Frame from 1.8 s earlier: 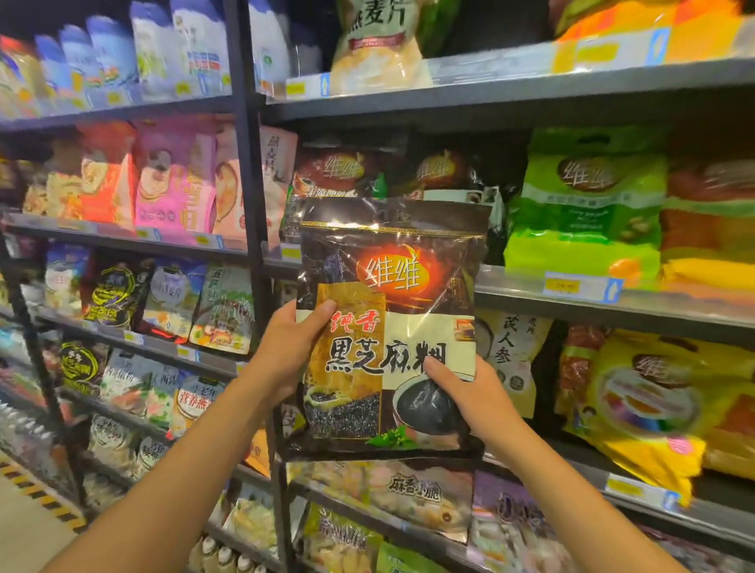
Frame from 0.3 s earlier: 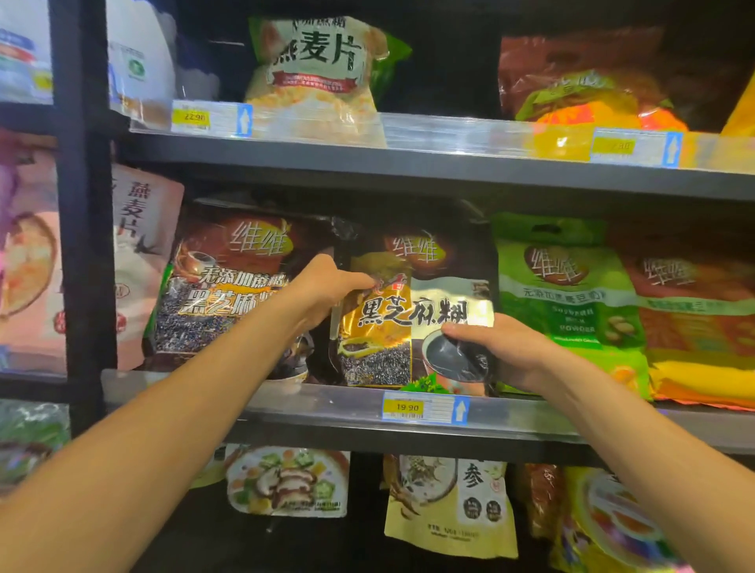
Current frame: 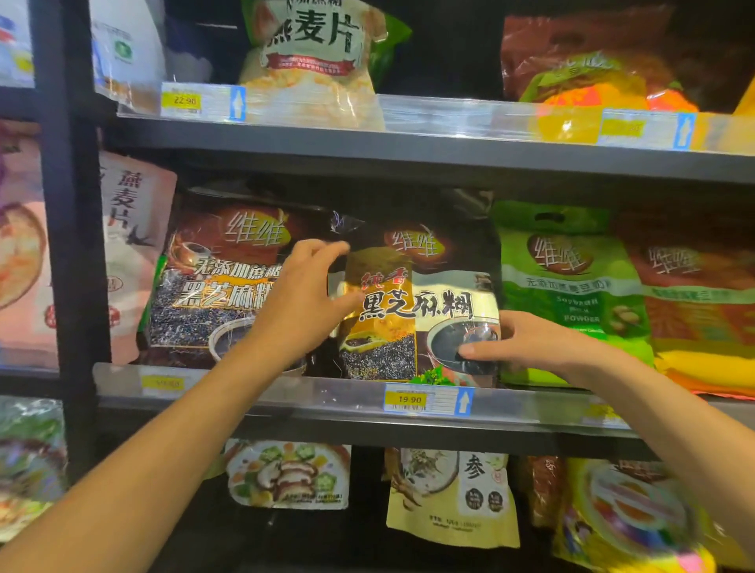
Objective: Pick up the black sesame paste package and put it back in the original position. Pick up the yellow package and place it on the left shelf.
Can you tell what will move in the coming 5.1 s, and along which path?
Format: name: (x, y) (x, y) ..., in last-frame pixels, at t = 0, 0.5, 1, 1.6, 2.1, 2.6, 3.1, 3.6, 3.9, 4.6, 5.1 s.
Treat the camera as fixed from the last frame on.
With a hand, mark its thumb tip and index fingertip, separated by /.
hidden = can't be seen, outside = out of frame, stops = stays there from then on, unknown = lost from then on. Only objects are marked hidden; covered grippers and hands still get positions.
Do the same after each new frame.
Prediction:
left hand: (370, 295)/(346, 242) (378, 353)/(350, 275) (372, 340)/(351, 274) (370, 346)/(352, 297) (391, 394)/(380, 351) outside/(420, 557) outside outside outside/(400, 518) (423, 521)/(381, 480) (432, 490)/(414, 489)
right hand: (456, 350)/(455, 338) (447, 366)/(448, 350) (438, 359)/(445, 348) (468, 349)/(487, 321) (550, 423)/(548, 382) outside/(603, 569) outside outside outside (494, 535)/(519, 495) (489, 525)/(500, 500)

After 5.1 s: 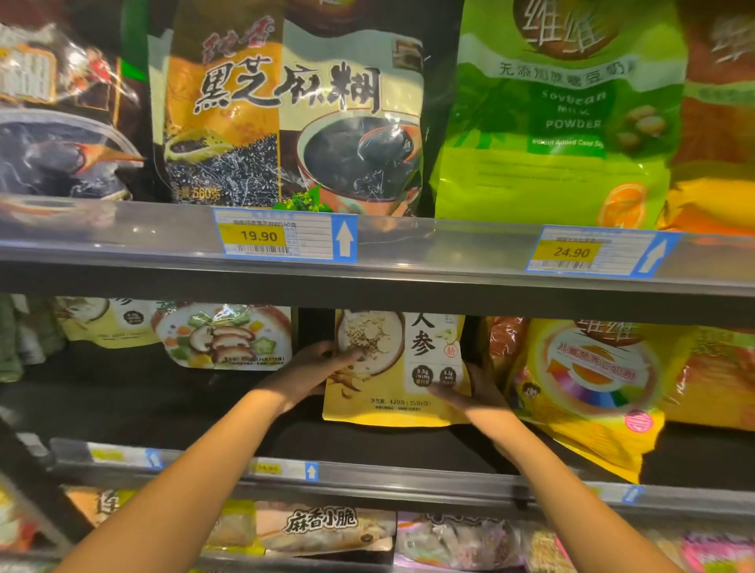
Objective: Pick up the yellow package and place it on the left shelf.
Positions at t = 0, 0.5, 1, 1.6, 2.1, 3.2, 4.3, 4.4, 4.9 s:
yellow ginseng oatmeal package: (396, 354) (395, 356) (382, 363) (323, 444) outside hidden hidden hidden outside
left hand: (363, 354)/(354, 353) (367, 331)/(367, 330) (351, 333)/(352, 328) (282, 413)/(297, 406) outside unknown
right hand: (427, 386)/(449, 363) (420, 384)/(430, 358) (418, 402)/(429, 380) (364, 532)/(383, 493) outside unknown

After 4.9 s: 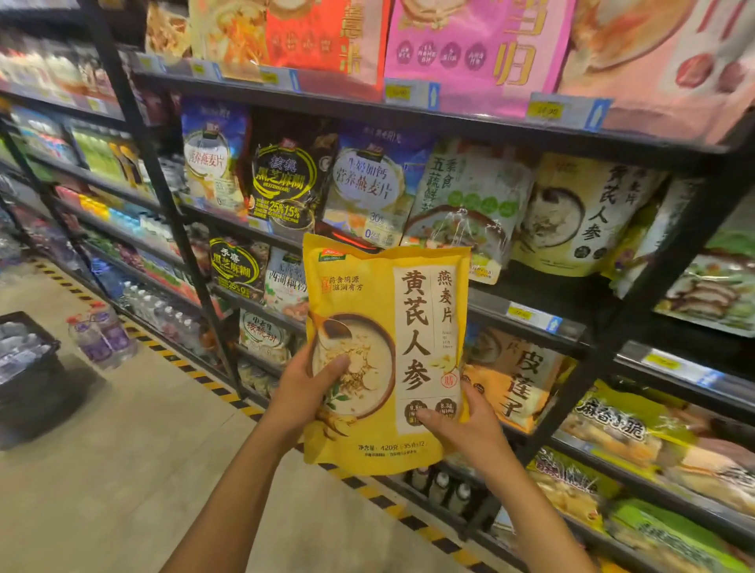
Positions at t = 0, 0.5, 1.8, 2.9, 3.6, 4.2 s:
yellow ginseng oatmeal package: (385, 354) (481, 291) (564, 253) (562, 247) (565, 236) (568, 240)
left hand: (350, 353)/(346, 332) (448, 276)/(448, 259) (536, 241)/(523, 247) (519, 256)/(504, 268) (514, 267)/(510, 244) (468, 329)/(462, 287)
right hand: (422, 415)/(439, 381) (498, 344)/(519, 326) (538, 281)/(616, 280) (539, 265)/(610, 267) (547, 274)/(588, 270) (502, 334)/(528, 298)

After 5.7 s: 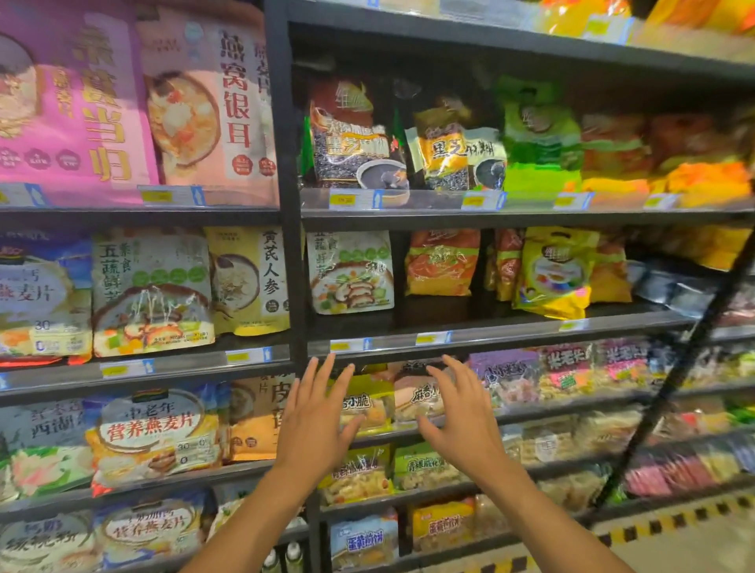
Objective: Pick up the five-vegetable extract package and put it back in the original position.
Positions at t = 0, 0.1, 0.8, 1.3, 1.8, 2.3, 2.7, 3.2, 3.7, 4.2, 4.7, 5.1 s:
green and white five-vegetable oatmeal package: (350, 269) (350, 269) (350, 269) (350, 269) (353, 282) (381, 286) (388, 282) (387, 282) (389, 281) (411, 276) (456, 289) (483, 320)
left hand: (365, 410)/(349, 360) (380, 397)/(362, 349) (392, 330)/(366, 299) (355, 305)/(326, 296) (336, 312)/(307, 303) (353, 287)/(327, 290) (370, 264)/(359, 267) (368, 271)/(360, 275) (363, 270)/(363, 274) (379, 264)/(376, 273) (425, 283)/(423, 295) (450, 313)/(444, 318)
right hand: (416, 413)/(428, 371) (430, 399)/(440, 358) (433, 335)/(437, 304) (398, 310)/(406, 291) (391, 297)/(392, 292) (421, 308)/(419, 301) (417, 305)/(420, 294) (404, 297)/(412, 288) (410, 289)/(415, 284) (435, 288)/(440, 290) (488, 307)/(488, 307) (520, 344)/(515, 339)

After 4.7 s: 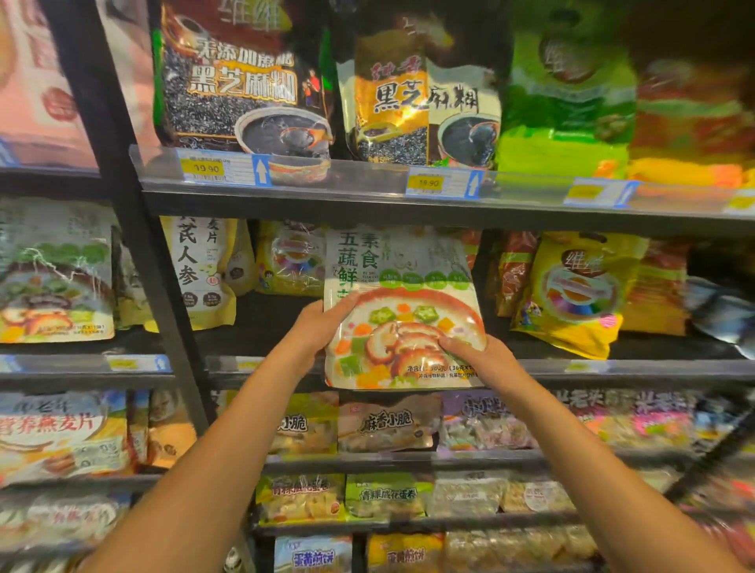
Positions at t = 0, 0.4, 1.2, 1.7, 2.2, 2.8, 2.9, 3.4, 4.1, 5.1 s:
green and white five-vegetable oatmeal package: (403, 307) (429, 369) (203, 458) outside outside outside outside outside outside outside
left hand: (359, 295)/(360, 310) (370, 350)/(371, 351) (123, 498)/(136, 476) outside outside outside outside outside outside outside
right hand: (443, 340)/(448, 338) (471, 410)/(474, 393) (267, 545)/(313, 469) outside outside outside outside outside (30, 303)/(84, 287) (28, 321)/(80, 302)

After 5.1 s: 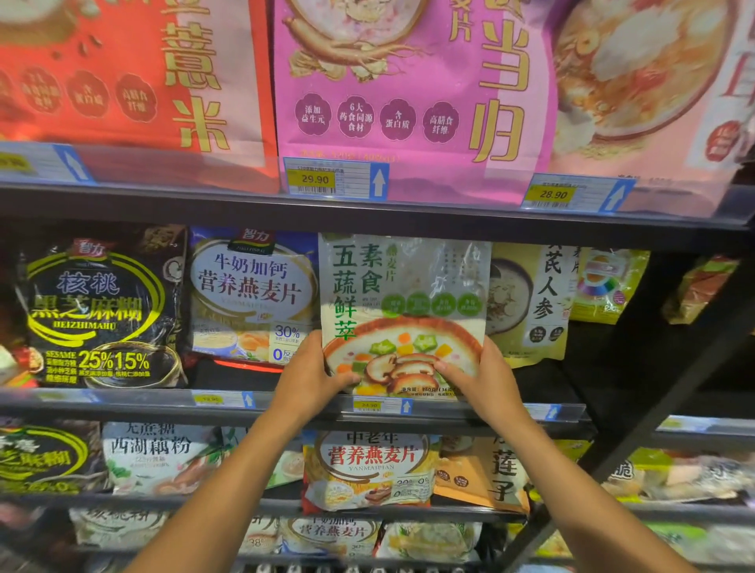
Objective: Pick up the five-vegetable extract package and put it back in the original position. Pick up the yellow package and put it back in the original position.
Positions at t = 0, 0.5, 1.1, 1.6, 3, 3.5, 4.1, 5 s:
left hand: (361, 379)/(340, 341) (358, 372)/(339, 344) (349, 377)/(334, 349) (383, 451)/(347, 377) outside outside outside outside
right hand: (434, 364)/(456, 340) (431, 370)/(452, 345) (435, 379)/(469, 351) (505, 471)/(541, 418) outside outside outside outside

